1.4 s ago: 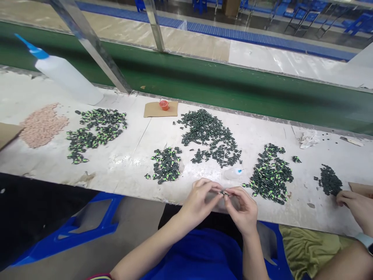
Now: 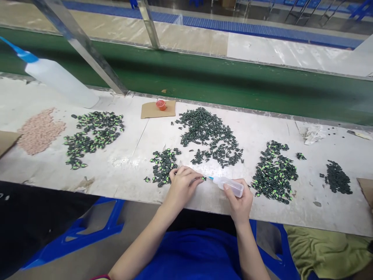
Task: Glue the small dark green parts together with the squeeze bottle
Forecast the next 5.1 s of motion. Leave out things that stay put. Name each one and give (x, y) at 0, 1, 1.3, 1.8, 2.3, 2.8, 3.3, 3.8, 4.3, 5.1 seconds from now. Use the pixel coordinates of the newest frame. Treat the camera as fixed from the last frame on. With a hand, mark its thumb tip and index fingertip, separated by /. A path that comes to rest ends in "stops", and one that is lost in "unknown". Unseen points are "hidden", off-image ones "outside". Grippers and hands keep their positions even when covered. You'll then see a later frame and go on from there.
small squeeze bottle with blue tip: (230, 185) (228, 186) (227, 187) (229, 186) (237, 176) (240, 171) stops
small dark and lime green part: (203, 178) (205, 178) (205, 178) (204, 178) (204, 178) (204, 178) (204, 178) (209, 180) (211, 182) (215, 188)
tiny dark green piece: hidden hidden hidden hidden (194, 162) (203, 170) (213, 180) (210, 180) (212, 182) (216, 188)
left hand: (201, 178)/(203, 179) (202, 177)/(203, 181) (202, 177)/(203, 182) (201, 178)/(203, 181) (193, 164)/(194, 163) (206, 176)/(208, 179) (203, 178)/(206, 177) (206, 179)/(208, 181) (209, 184)/(211, 178) (211, 189)/(211, 182)
right hand: (225, 184)/(229, 188) (224, 183)/(229, 193) (224, 183)/(230, 195) (227, 183)/(233, 194) (229, 176)/(245, 174) (222, 189)/(224, 182) (214, 181)/(212, 179) (212, 181)/(209, 180) (215, 185)/(212, 183) (217, 191)/(218, 184)

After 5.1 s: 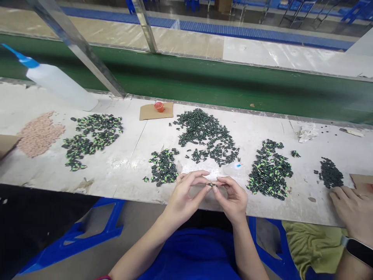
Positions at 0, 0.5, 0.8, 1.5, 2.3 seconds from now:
small squeeze bottle with blue tip: (235, 169) (235, 169) (235, 169) (228, 176) (220, 179)
small dark and lime green part: (212, 185) (214, 186) (235, 184) hidden hidden
tiny dark green piece: (212, 185) (215, 186) (236, 184) hidden hidden
left hand: (207, 186)/(208, 179) (208, 186)/(214, 182) (194, 171)/(203, 165) (195, 176)/(201, 178) (194, 174)/(196, 168)
right hand: (214, 188)/(215, 181) (216, 188)/(216, 185) (238, 186)/(237, 183) (219, 179)/(226, 172) (217, 177)/(220, 184)

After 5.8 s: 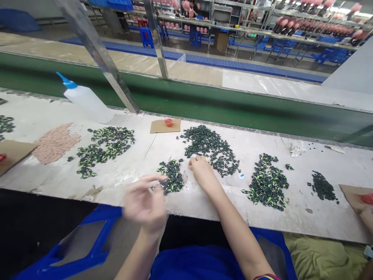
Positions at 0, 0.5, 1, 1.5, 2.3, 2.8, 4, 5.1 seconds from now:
small squeeze bottle with blue tip: (239, 178) (239, 178) (239, 178) (239, 178) (239, 178) (239, 178) (239, 178) (250, 187)
small dark and lime green part: hidden hidden (206, 185) (210, 188) (216, 188) (215, 189) (231, 197) hidden
tiny dark green piece: hidden hidden (211, 184) (211, 187) (217, 188) (216, 189) (232, 197) hidden
right hand: (191, 166)/(188, 168) (212, 176)/(210, 171) (215, 186)/(211, 184) (213, 189)/(210, 188) (218, 190)/(218, 182) (216, 192)/(218, 186) (234, 200)/(233, 197) (250, 191)/(249, 186)

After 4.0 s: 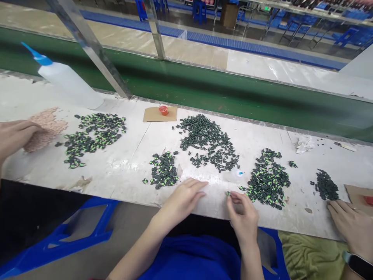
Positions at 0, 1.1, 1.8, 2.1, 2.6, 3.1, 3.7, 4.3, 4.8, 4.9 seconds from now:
small squeeze bottle with blue tip: (237, 176) (249, 186) (232, 188) (227, 188) (224, 186) (223, 186) (223, 187) (234, 184) (226, 175) (227, 175)
left hand: (201, 191)/(209, 186) (188, 182)/(196, 190) (197, 182)/(200, 179) (197, 181)/(200, 171) (198, 181)/(199, 175) (198, 181)/(198, 179) (198, 180)/(198, 179) (198, 182)/(199, 177) (191, 163)/(194, 165) (192, 164)/(195, 167)
right hand: (231, 198)/(230, 195) (249, 190)/(248, 184) (230, 183)/(228, 189) (223, 182)/(225, 193) (220, 181)/(220, 190) (220, 181)/(220, 189) (220, 181)/(221, 191) (229, 183)/(234, 183) (220, 178)/(237, 171) (222, 183)/(241, 177)

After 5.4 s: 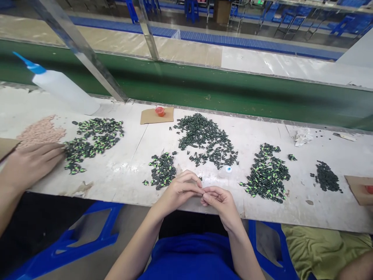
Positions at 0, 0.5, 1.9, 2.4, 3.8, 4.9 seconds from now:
small dark and lime green part: (200, 179) (201, 179) (206, 188) (206, 189) (206, 192) (205, 192)
tiny dark green piece: (200, 172) (206, 183) (208, 187) (207, 189) (206, 192) (206, 192)
left hand: (203, 190)/(206, 195) (196, 178)/(201, 177) (206, 193)/(208, 189) (203, 191)/(205, 190) (195, 187)/(210, 192) (199, 190)/(206, 193)
right hand: (204, 193)/(202, 192) (209, 186)/(206, 183) (210, 190)/(209, 192) (207, 193)/(209, 184) (202, 195)/(208, 188) (204, 196)/(206, 190)

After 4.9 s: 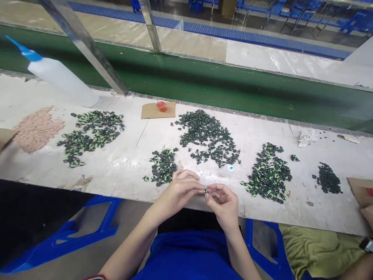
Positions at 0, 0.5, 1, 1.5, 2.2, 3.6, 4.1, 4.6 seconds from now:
small squeeze bottle with blue tip: (228, 171) (228, 171) (234, 173) (238, 179) (225, 179) (225, 179) (227, 179) (233, 171)
small dark and lime green part: hidden hidden hidden (189, 171) (202, 176) stops
left hand: (200, 189)/(207, 191) (177, 166)/(177, 166) (168, 164)/(170, 166) (185, 168)/(188, 172) (199, 176)/(201, 178) (199, 176)/(201, 179) (199, 176)/(201, 179) (190, 158)/(192, 159)
right hand: (205, 194)/(207, 189) (233, 180)/(246, 170) (228, 179)/(234, 176) (242, 178)/(237, 175) (224, 176)/(222, 180) (224, 175)/(221, 180) (226, 176)/(224, 182) (226, 175)/(243, 175)

